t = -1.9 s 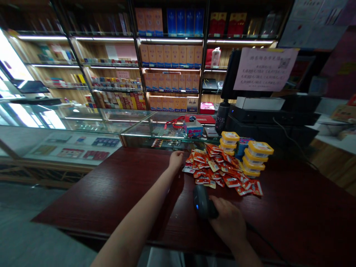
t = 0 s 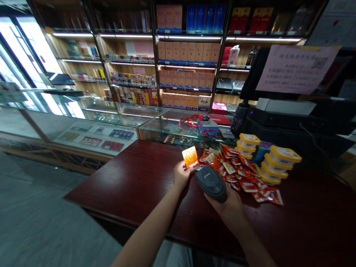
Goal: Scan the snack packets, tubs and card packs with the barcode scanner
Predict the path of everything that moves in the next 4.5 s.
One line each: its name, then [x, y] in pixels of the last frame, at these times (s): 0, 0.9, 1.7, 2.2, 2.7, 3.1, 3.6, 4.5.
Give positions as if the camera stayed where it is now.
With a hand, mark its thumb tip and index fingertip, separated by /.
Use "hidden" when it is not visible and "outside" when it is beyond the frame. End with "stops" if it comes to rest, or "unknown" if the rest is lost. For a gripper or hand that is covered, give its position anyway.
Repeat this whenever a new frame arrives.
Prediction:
black handheld barcode scanner: [211, 183] [211, 182] [217, 204] [217, 204] [217, 202] [218, 201] [218, 201] [210, 186]
orange snack packet: [190, 157] hidden [187, 158] [165, 152] [162, 150] stops
orange snack packet: hidden hidden hidden hidden [207, 156] [211, 155] [189, 161] [190, 159]
right hand: [207, 193]/[208, 184] [208, 191]/[210, 183] [229, 215]/[223, 201] [229, 213]/[222, 200] [229, 211]/[222, 199] [229, 211]/[224, 198] [228, 210]/[223, 199] [207, 196]/[209, 189]

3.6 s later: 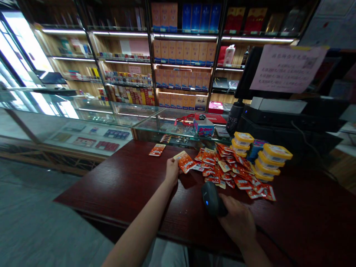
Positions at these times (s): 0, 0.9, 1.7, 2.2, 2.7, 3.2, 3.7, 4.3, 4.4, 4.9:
black handheld barcode scanner: [212, 200] [205, 185] [211, 206] [210, 204] [210, 204] [209, 202] [209, 201] [210, 200] [212, 198] [211, 183]
orange snack packet: [184, 161] [186, 159] [178, 157] [156, 148] stops
orange snack packet: hidden hidden hidden hidden hidden [203, 154] [205, 153] [189, 154] [191, 156] [192, 157]
left hand: [181, 158]/[179, 159] [192, 168]/[187, 158] [180, 161]/[176, 158] [152, 150]/[150, 147] [160, 156]/[161, 150] [196, 157]/[197, 155] [208, 160]/[205, 158] [194, 165]/[189, 163] [195, 166]/[191, 164] [194, 169]/[192, 166]
right hand: [223, 209]/[218, 198] [201, 195]/[203, 188] [222, 213]/[217, 201] [221, 212]/[215, 200] [221, 211]/[215, 200] [221, 210]/[215, 198] [222, 211]/[215, 198] [221, 209]/[215, 196] [220, 206]/[216, 192] [207, 192]/[209, 184]

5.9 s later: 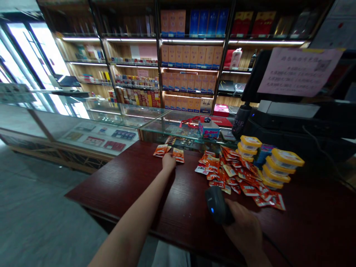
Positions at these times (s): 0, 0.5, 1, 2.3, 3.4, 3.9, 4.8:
black handheld barcode scanner: [218, 206] [217, 207] [216, 205] [217, 201] [219, 193] [215, 202] [214, 202]
orange snack packet: hidden hidden [206, 157] [197, 157] [197, 159] [189, 156] [167, 150]
left hand: [175, 157]/[177, 157] [186, 162]/[181, 158] [188, 162]/[185, 157] [199, 168]/[196, 164] [199, 169]/[195, 167] [188, 159]/[185, 158] [171, 155]/[171, 152]
right hand: [228, 214]/[223, 203] [227, 215]/[222, 203] [227, 213]/[222, 202] [227, 211]/[221, 197] [221, 203]/[222, 194] [225, 211]/[220, 200] [226, 213]/[220, 200]

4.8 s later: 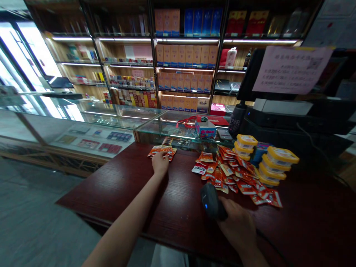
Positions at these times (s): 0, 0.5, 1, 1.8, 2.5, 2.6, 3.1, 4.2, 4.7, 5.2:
black handheld barcode scanner: [212, 202] [212, 201] [212, 201] [219, 194] [219, 197] [219, 198] [217, 201] stops
orange snack packet: [206, 157] [206, 157] [208, 152] [191, 157] [191, 157] [191, 157] [185, 158] [179, 155] stops
orange snack packet: hidden hidden hidden [204, 160] [204, 160] [204, 160] [204, 160] [204, 160] [206, 160] [199, 152]
left hand: [167, 156]/[168, 153] [201, 157]/[200, 159] [206, 156]/[202, 159] [194, 167]/[191, 163] [194, 166]/[191, 163] [194, 167]/[191, 162] [181, 158]/[180, 158] [191, 162]/[191, 162] [200, 163]/[196, 159] [198, 158]/[194, 159]
right hand: [224, 213]/[217, 200] [224, 212]/[218, 199] [224, 212]/[218, 199] [219, 204]/[219, 193] [226, 207]/[223, 198] [227, 209]/[224, 197] stops

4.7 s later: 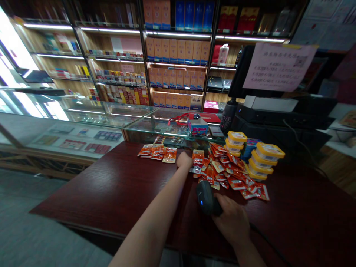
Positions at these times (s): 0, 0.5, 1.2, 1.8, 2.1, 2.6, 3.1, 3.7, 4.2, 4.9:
black handheld barcode scanner: [207, 199] [207, 198] [214, 186] [211, 185] [208, 191] [208, 205] [208, 205] [207, 204] [207, 204] [212, 194]
orange snack packet: [198, 158] [190, 151] [188, 157] [189, 158] [189, 157] [182, 153] [157, 150] stops
dark red and white snack packet: [196, 169] [196, 169] [196, 169] [196, 169] [196, 169] [196, 169] [196, 169] [196, 169] [194, 162] [186, 161]
left hand: [192, 161]/[189, 158] [190, 157]/[186, 157] [189, 167]/[188, 168] [188, 167]/[188, 168] [189, 167]/[188, 167] [178, 158]/[178, 158] [163, 156]/[162, 154] [188, 164]/[185, 161] [197, 166]/[188, 162] [191, 169]/[185, 165]
right hand: [218, 209]/[213, 197] [218, 208]/[213, 196] [209, 198]/[210, 185] [204, 194]/[206, 188] [210, 202]/[210, 191] [218, 210]/[213, 200] [218, 211]/[213, 200] [217, 211]/[212, 200] [216, 210]/[212, 198] [214, 205]/[213, 193]

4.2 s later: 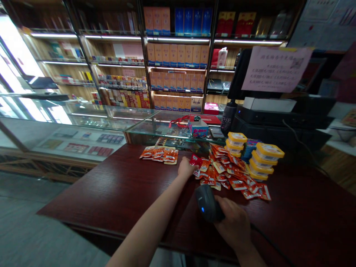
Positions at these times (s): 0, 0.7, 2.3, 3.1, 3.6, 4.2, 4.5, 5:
black handheld barcode scanner: [208, 204] [213, 193] [206, 201] [207, 201] [208, 200] [208, 201] [211, 195] [212, 195]
dark red and white snack packet: [195, 162] [187, 162] [157, 153] stops
orange snack packet: [205, 165] [205, 165] [205, 165] [205, 165] [203, 162] [187, 162] stops
left hand: [198, 167]/[190, 163] [192, 170]/[186, 166] [156, 154]/[155, 152] [196, 164]/[194, 162] [205, 168]/[198, 162] [189, 167]/[184, 167] stops
right hand: [218, 210]/[213, 198] [215, 204]/[214, 193] [214, 207]/[211, 196] [217, 209]/[213, 196] [218, 208]/[213, 196] [216, 209]/[213, 194] [212, 206]/[212, 194] [211, 207]/[211, 196]

